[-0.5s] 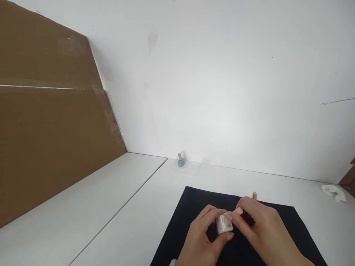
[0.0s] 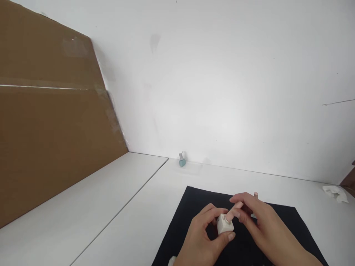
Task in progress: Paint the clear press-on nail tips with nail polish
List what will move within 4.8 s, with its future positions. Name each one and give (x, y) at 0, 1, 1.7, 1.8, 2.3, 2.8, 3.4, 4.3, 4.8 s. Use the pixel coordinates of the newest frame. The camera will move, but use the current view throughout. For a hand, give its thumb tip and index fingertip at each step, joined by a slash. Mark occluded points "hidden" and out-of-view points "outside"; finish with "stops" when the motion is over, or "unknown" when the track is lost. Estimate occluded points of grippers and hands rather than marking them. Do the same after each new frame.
white square nail polish bottle: (225, 224) (221, 221) (223, 221) (220, 216) (222, 216) (222, 218) (214, 209) (218, 216) (218, 216)
pink polish cap with brush: (234, 211) (235, 205) (236, 205) (234, 203) (234, 207) (234, 211) (250, 192) outside outside
left hand: (229, 234)/(231, 216) (228, 216)/(228, 219) (231, 219)/(228, 217) (230, 221)/(225, 213) (229, 226)/(223, 213) (224, 226)/(223, 216) (215, 212)/(214, 207) outside unknown
right hand: (236, 208)/(230, 207) (236, 198)/(233, 204) (236, 198)/(234, 205) (235, 199)/(233, 204) (235, 202)/(233, 207) (233, 206)/(233, 212) (252, 186)/(250, 192) outside outside

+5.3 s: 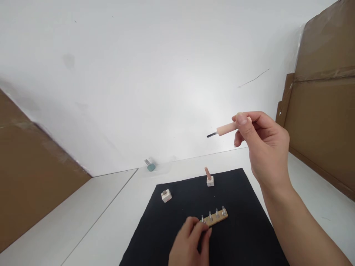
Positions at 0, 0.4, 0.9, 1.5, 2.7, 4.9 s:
pink polish cap with brush: (230, 128) (226, 129) (226, 130) (228, 128) (217, 135) (178, 170)
left hand: (201, 226)/(205, 230) (203, 229)/(211, 231) (204, 228)/(211, 215) (204, 221)/(210, 217) (207, 219)/(213, 221) unknown
right hand: (238, 114)/(235, 125) (232, 117)/(229, 128) (232, 117)/(229, 128) (234, 115)/(231, 127) (221, 123)/(218, 133) (178, 161)/(179, 167)

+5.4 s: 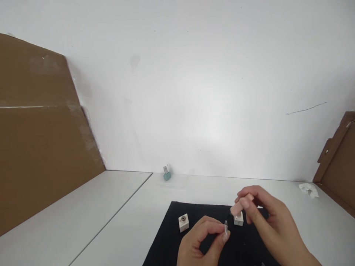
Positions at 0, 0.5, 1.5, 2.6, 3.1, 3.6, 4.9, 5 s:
pink polish cap with brush: (240, 206) (241, 207) (235, 217) (245, 200) (241, 204) (240, 206) (236, 222) (238, 212)
clear nail tip on metal stand: hidden (227, 228) (225, 227) (226, 227) (226, 226) (226, 227) (228, 235) (229, 232)
right hand: (242, 197)/(238, 203) (240, 198)/(236, 205) (235, 205)/(233, 213) (241, 190)/(242, 200) (238, 195)/(237, 203) (238, 197)/(237, 205) (232, 208)/(233, 217) (235, 201)/(235, 209)

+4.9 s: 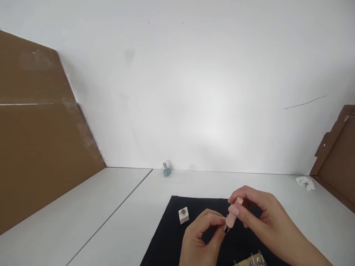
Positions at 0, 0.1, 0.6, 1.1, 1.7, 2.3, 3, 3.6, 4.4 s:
pink polish cap with brush: (234, 213) (235, 203) (234, 204) (235, 209) (241, 196) (236, 209) (239, 204) (239, 195) (323, 190)
clear nail tip on metal stand: (226, 225) (227, 223) (228, 222) (228, 225) (230, 225) (227, 221) (227, 220) (228, 221) outside
left hand: (225, 223)/(227, 232) (225, 223)/(227, 232) (225, 223)/(229, 229) (224, 224)/(230, 232) (226, 225)/(232, 234) (227, 223)/(225, 232) (231, 224)/(226, 232) (228, 226)/(227, 234) outside
right hand: (230, 199)/(231, 208) (232, 193)/(233, 201) (231, 193)/(232, 200) (230, 196)/(231, 205) (238, 184)/(238, 194) (232, 196)/(232, 204) (234, 194)/(234, 202) (236, 187)/(236, 194) (326, 175)/(320, 183)

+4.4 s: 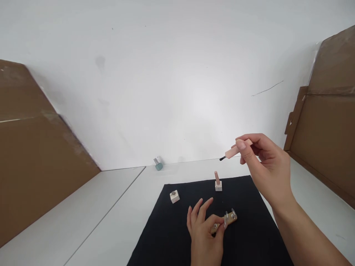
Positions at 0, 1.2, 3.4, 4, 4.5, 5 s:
pink polish cap with brush: (236, 149) (235, 151) (243, 184) (242, 184) (242, 184) (240, 186)
clear nail tip on metal stand: (234, 214) (234, 214) (233, 214) (234, 211) (238, 212) (188, 196)
left hand: (214, 223)/(223, 229) (212, 226)/(219, 225) (229, 223)/(236, 228) (231, 214)/(237, 213) (233, 215)/(243, 219) (188, 198)/(192, 200)
right hand: (237, 139)/(236, 146) (236, 141)/(235, 148) (245, 175)/(242, 174) unknown

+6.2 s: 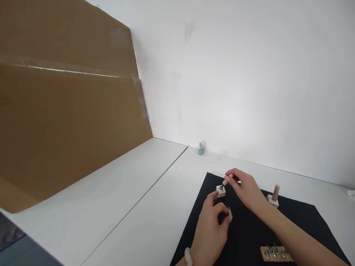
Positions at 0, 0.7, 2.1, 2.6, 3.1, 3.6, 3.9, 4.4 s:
pink polish cap with brush: (227, 180) (226, 180) (220, 182) (223, 182) (259, 185) (317, 218) (328, 227) (316, 240)
clear nail tip on metal stand: (230, 213) (227, 207) (229, 211) (229, 212) (225, 201) (285, 221) (280, 228) (278, 235)
left hand: (222, 217)/(230, 219) (221, 212)/(228, 215) (224, 215)/(231, 219) (222, 217)/(229, 219) (223, 203)/(227, 208) (283, 225)/(282, 229) (277, 230)/(282, 239) (273, 234)/(282, 243)
right hand: (227, 175)/(225, 179) (226, 176)/(224, 179) (215, 180)/(217, 182) (219, 177)/(219, 183) (261, 175)/(254, 181) (327, 207)/(305, 207) (343, 224)/(322, 220) (330, 244)/(310, 230)

